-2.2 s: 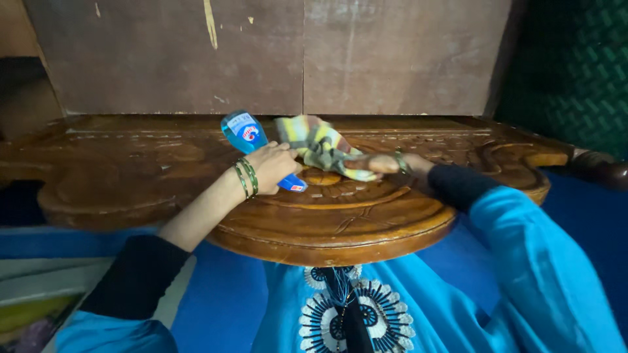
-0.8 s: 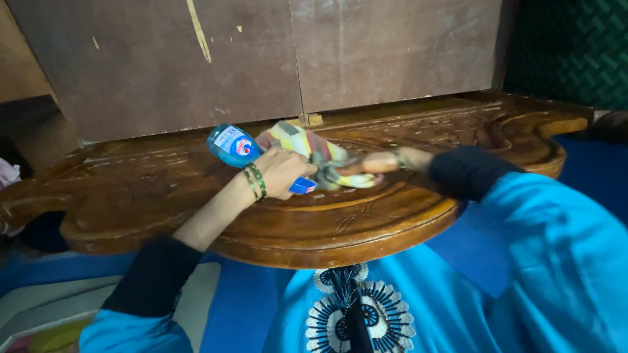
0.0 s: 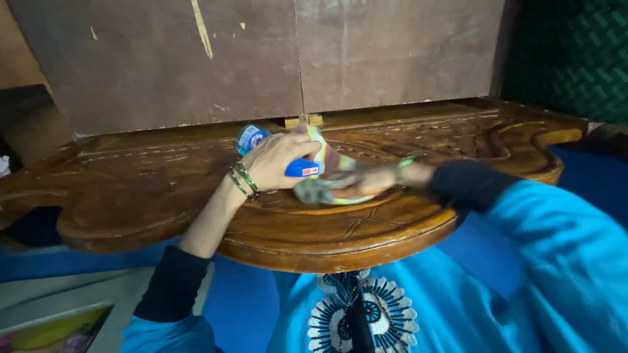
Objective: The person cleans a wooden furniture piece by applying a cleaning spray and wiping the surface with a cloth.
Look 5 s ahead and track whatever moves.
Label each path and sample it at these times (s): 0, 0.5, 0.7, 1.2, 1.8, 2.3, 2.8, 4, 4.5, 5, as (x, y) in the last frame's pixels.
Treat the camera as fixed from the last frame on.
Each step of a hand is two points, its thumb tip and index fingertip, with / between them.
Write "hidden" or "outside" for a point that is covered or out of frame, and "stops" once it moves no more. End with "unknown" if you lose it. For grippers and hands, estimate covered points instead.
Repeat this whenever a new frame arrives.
blue spray bottle: (273, 151) (263, 155) (262, 157) (265, 155) (272, 154) (272, 155) (274, 157) (272, 153) (264, 150) (257, 148)
yellow and grey striped cloth: (330, 175) (327, 174) (323, 173) (331, 174) (339, 165) (339, 153) (334, 145) (332, 165) (329, 158) (326, 164)
left hand: (309, 173)/(310, 156) (299, 181)/(301, 164) (298, 182)/(300, 168) (299, 182)/(303, 166) (302, 183)/(318, 164) (303, 185)/(308, 170) (304, 187)/(309, 174) (302, 179)/(314, 162) (298, 177)/(310, 158) (293, 173)/(303, 155)
right hand: (336, 196)/(319, 183) (352, 195)/(328, 195) (336, 196)/(318, 186) (352, 194)/(335, 184) (360, 175)/(352, 173) (354, 170)/(351, 167) (357, 162)/(362, 163) (340, 179)/(340, 182) (338, 169)/(345, 174) (324, 161)/(321, 154)

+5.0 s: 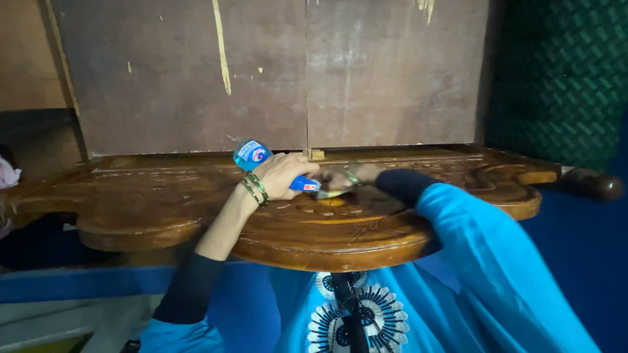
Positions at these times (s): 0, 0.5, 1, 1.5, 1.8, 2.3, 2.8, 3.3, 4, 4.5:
blue spray bottle: (270, 167) (268, 165) (268, 164) (267, 165) (268, 163) (264, 169) (232, 191) (242, 191) (256, 185) (261, 182)
yellow and grey striped cloth: (327, 192) (306, 197) (304, 196) (301, 195) (299, 194) (313, 198) (293, 185) (302, 185) (315, 190) (317, 187)
left hand: (300, 191)/(310, 175) (300, 191)/(308, 174) (306, 189)/(310, 168) (306, 186)/(309, 167) (314, 189)/(307, 169) (292, 193)/(300, 171) (263, 204)/(261, 189) (269, 207)/(271, 191) (283, 208)/(286, 192) (285, 205)/(292, 191)
right hand: (325, 189)/(322, 184) (313, 196)/(311, 190) (313, 188)/(305, 181) (311, 176)/(307, 174) (306, 190)/(300, 185) (300, 195)/(299, 194) (304, 205)/(292, 194) (325, 208)/(312, 201) (334, 209)/(322, 203) (344, 209)/(327, 203)

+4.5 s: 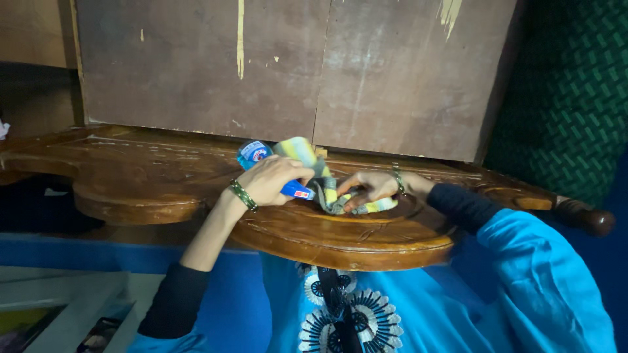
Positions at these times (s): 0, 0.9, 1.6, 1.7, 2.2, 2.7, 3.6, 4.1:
blue spray bottle: (271, 169) (197, 151) (149, 156) (146, 155) (149, 154) (153, 153) (146, 157) (143, 155)
yellow and grey striped cloth: (324, 182) (264, 169) (240, 148) (228, 146) (232, 147) (192, 146) (246, 152) (199, 141)
left hand: (292, 195)/(301, 183) (233, 166)/(227, 153) (185, 168)/(178, 154) (184, 168)/(174, 155) (181, 168)/(178, 152) (184, 169)/(181, 153) (180, 171)/(175, 156) (178, 169)/(171, 153)
right hand: (348, 208)/(332, 200) (263, 178)/(253, 161) (253, 178)/(233, 158) (250, 180)/(229, 160) (242, 180)/(230, 167) (246, 185)/(233, 174) (255, 173)/(252, 170) (236, 178)/(231, 171)

